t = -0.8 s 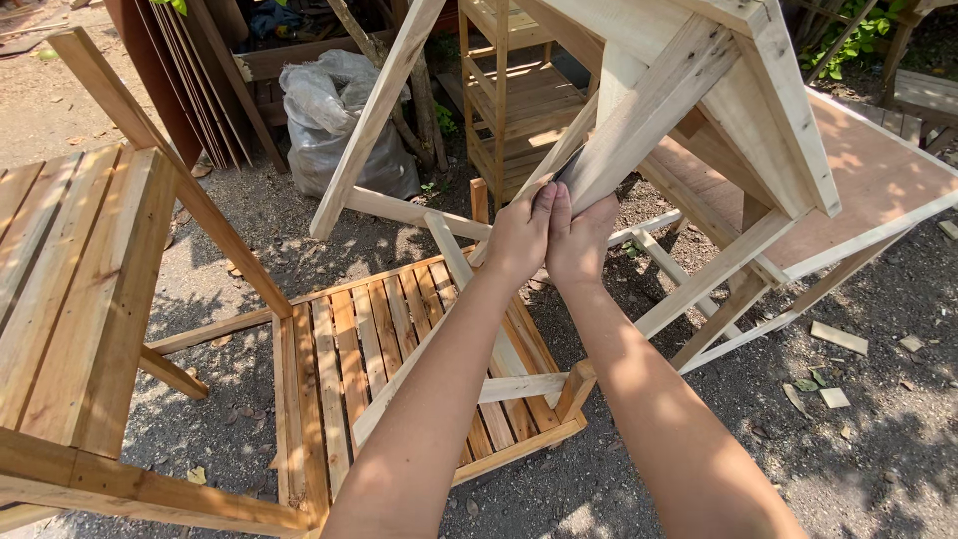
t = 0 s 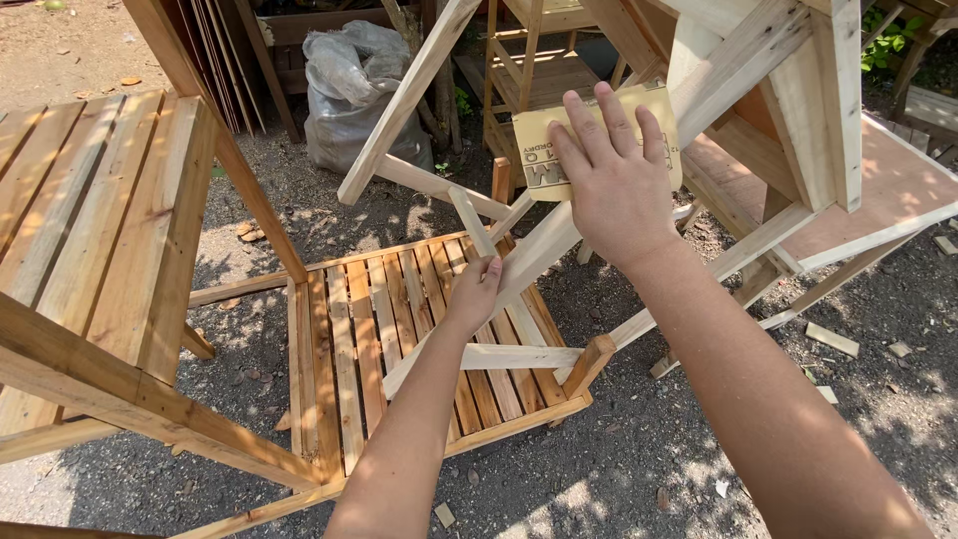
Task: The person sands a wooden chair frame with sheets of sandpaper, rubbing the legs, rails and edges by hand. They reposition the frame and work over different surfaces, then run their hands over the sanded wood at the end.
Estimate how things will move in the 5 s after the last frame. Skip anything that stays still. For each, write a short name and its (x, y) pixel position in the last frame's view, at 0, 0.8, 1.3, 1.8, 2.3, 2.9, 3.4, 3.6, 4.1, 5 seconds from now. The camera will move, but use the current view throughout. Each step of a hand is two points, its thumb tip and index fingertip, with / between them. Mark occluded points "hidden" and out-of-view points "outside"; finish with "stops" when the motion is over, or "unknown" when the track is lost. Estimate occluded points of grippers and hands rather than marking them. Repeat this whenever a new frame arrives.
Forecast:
tan sandpaper sheet: (596, 142) (535, 277) (519, 294) (541, 288) (581, 243) (565, 220) (473, 299) (545, 227) (446, 315) (439, 308)
left hand: (506, 240)/(501, 238) (468, 292)/(475, 305) (464, 300)/(473, 316) (463, 297)/(470, 304) (510, 329)/(499, 265) (557, 262)/(545, 210) (476, 338)/(460, 290) (543, 273)/(524, 224) (454, 357)/(436, 316) (450, 351)/(423, 304)
right hand: (571, 181)/(555, 140) (522, 302)/(501, 265) (496, 323)/(483, 283) (515, 319)/(507, 276) (548, 280)/(544, 232) (562, 247)/(556, 202) (474, 331)/(457, 290) (546, 253)/(536, 211) (451, 354)/(428, 315) (440, 335)/(419, 296)

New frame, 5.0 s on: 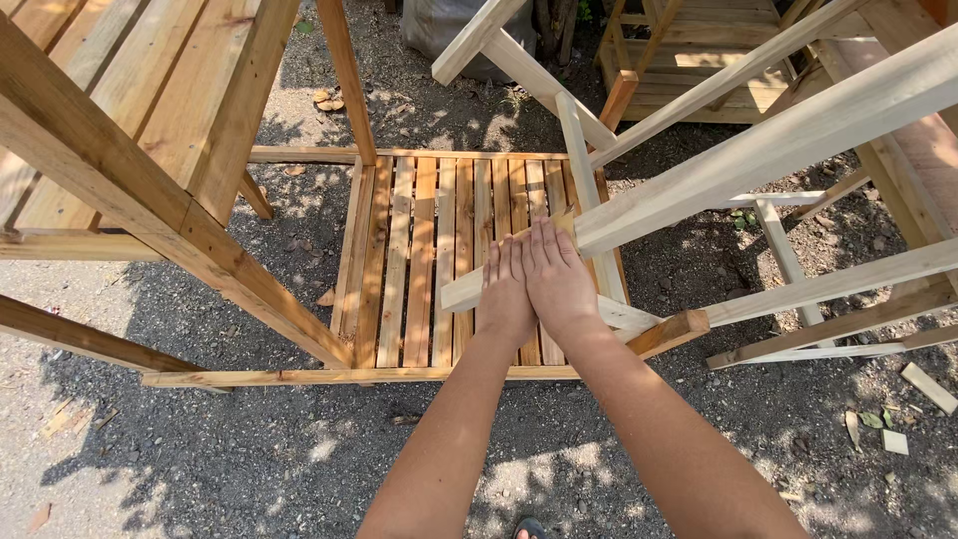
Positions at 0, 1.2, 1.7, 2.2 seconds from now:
tan sandpaper sheet: (536, 237) (596, 204) (614, 195) (605, 193)
left hand: (533, 289)/(516, 227) (595, 239)/(584, 188) (597, 239)/(585, 189) (602, 244)/(581, 183)
right hand: (532, 268)/(520, 217) (600, 245)/(587, 191) (604, 235)/(602, 182) (597, 234)/(588, 179)

